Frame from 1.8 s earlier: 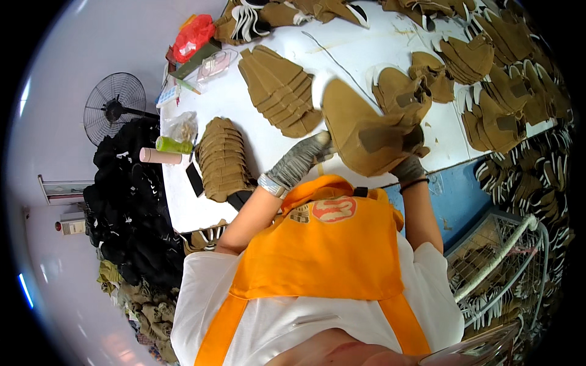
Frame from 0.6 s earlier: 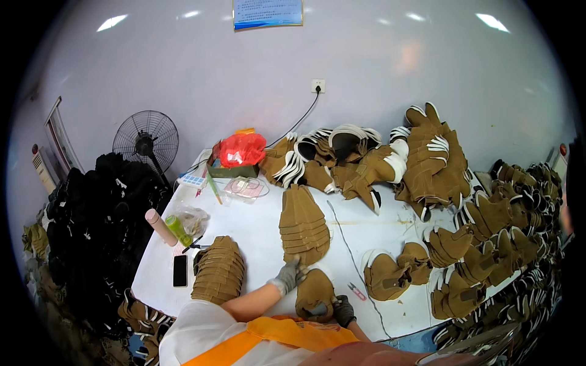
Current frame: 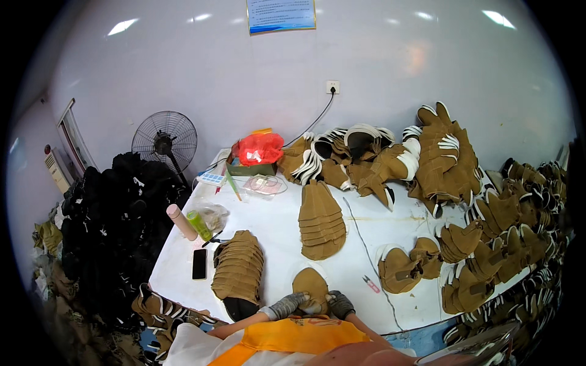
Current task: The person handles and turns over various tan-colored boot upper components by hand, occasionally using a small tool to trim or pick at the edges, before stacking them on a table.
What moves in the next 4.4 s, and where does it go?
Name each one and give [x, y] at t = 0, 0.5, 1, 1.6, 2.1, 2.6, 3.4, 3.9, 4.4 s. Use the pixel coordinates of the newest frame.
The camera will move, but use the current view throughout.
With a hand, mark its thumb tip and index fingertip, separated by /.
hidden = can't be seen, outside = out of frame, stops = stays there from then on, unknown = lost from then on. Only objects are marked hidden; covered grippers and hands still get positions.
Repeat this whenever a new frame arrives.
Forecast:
left hand: [307, 295]/[311, 295] [266, 261]/[290, 258] [251, 259]/[279, 248] [275, 273]/[293, 277] [253, 255]/[284, 251] [248, 249]/[288, 244] [275, 288]/[291, 289] [265, 300]/[276, 299] [281, 295]/[293, 295]
right hand: [328, 297]/[331, 295] [346, 280]/[344, 280] [340, 263]/[305, 250] [342, 270]/[296, 256] [347, 268]/[306, 256] [275, 287]/[277, 274] [332, 234]/[337, 220] [308, 198]/[316, 181] [317, 191]/[321, 183]

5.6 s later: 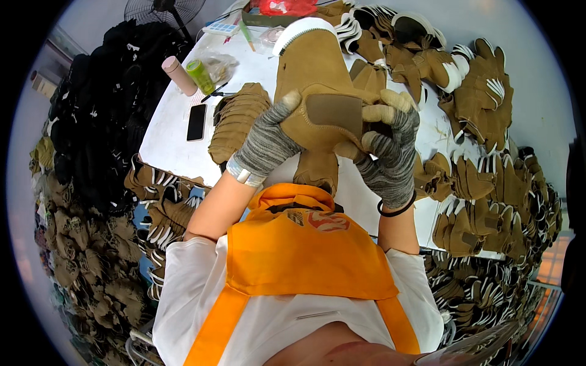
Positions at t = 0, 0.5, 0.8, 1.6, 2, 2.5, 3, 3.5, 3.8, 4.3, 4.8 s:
tan boot upper with white toe edge: [322, 91] [280, 67] [291, 69] [325, 97] [337, 102] [312, 106] [310, 106] [316, 112] [319, 113] [319, 115] [314, 111]
pink thread snips: hidden hidden hidden hidden hidden [382, 174] [387, 149] [381, 136] [369, 143] [364, 137] [404, 118]
left hand: [282, 88]/[320, 90] [286, 121]/[277, 87] [277, 126]/[279, 94] [283, 99]/[302, 94] [297, 105]/[313, 102] [270, 104]/[289, 99] [266, 108]/[284, 102] [274, 110]/[292, 103] [278, 109]/[296, 103] [282, 110]/[299, 104] [275, 111]/[292, 105]
right hand: [338, 148]/[366, 138] [380, 135]/[400, 122] [368, 127]/[373, 105] [367, 131]/[368, 123] [382, 132]/[381, 128] [390, 167]/[394, 166] [380, 155]/[380, 154] [379, 149]/[379, 127] [375, 152]/[380, 120] [377, 151]/[373, 128] [404, 134]/[401, 126]

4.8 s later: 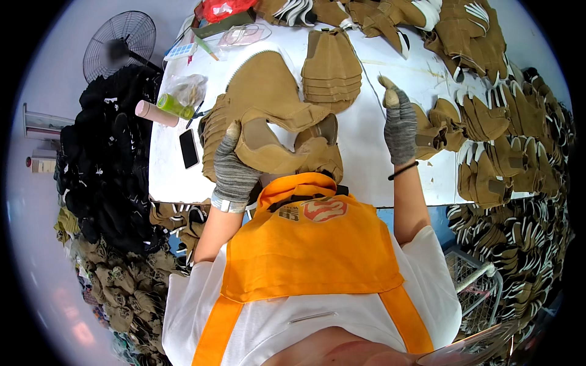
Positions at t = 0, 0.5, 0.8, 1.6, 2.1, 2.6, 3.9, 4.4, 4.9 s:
tan boot upper with white toe edge: [272, 110] [257, 87] [253, 91] [274, 100] [278, 104] [333, 77] [285, 109] [259, 125] [288, 127]
pink thread snips: [382, 78] [370, 145] hidden hidden [378, 153] stops
left hand: [230, 127]/[250, 111] [235, 142]/[237, 111] [234, 148]/[238, 111] [254, 119]/[287, 101] [309, 148]/[307, 115] [295, 132]/[305, 125] [168, 126]/[187, 97] [213, 129]/[199, 96] [266, 140]/[274, 114]
right hand: [386, 97]/[381, 87] [370, 134]/[372, 131] [349, 140]/[343, 119] [346, 124]/[352, 86] [336, 131]/[331, 103] [373, 111]/[364, 91] [355, 138]/[364, 121] [361, 138]/[372, 107] [349, 143]/[354, 119]

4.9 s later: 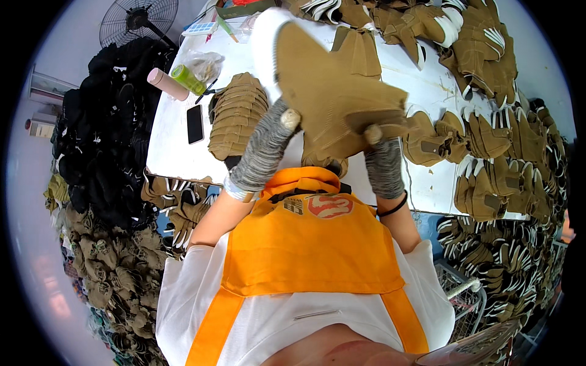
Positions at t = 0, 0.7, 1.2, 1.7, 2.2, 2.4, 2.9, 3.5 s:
tan boot upper with white toe edge: [330, 96] [328, 141] [335, 140] [328, 146] [326, 146] [323, 130] stops
left hand: [294, 113]/[301, 93] [308, 136]/[310, 140] [308, 129]/[314, 134] [305, 146]/[306, 148] [308, 144]/[302, 136] [313, 131]/[323, 132] [269, 103]/[279, 111] [274, 95]/[288, 97]
right hand: [368, 131]/[373, 112] [348, 171]/[349, 155] [363, 144]/[354, 138] [349, 158]/[350, 157] [364, 146]/[366, 146] [341, 133]/[336, 129] [314, 153]/[302, 140] [315, 151]/[303, 134]

